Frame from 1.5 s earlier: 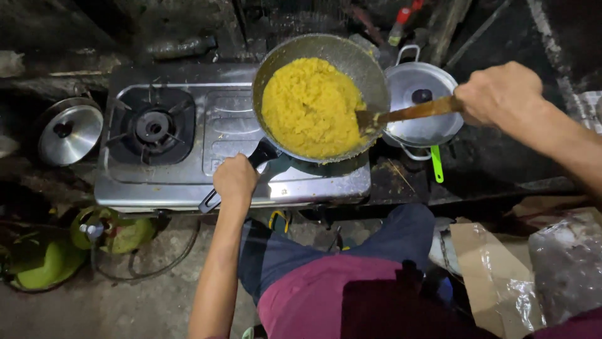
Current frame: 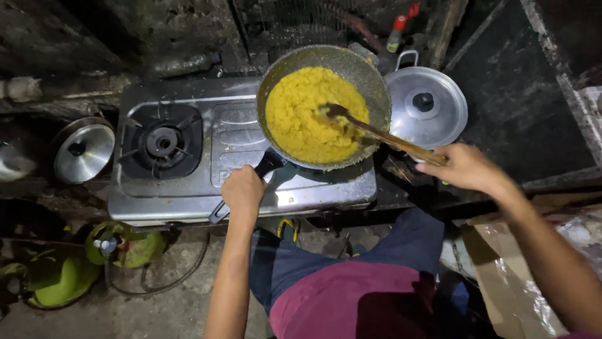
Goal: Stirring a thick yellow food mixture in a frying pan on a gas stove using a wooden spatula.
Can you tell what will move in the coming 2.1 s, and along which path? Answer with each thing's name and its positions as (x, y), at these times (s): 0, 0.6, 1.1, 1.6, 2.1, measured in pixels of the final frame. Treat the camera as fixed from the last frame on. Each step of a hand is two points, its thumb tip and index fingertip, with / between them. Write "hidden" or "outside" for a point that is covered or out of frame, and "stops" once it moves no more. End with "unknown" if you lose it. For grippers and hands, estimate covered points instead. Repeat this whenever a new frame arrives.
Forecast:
wooden spatula: (381, 136) (421, 93) (387, 119) (381, 147) (369, 145)
right hand: (421, 166)/(433, 171) (477, 86)/(480, 96) (426, 132)/(432, 132) (410, 165)/(413, 155) (391, 176)/(398, 175)

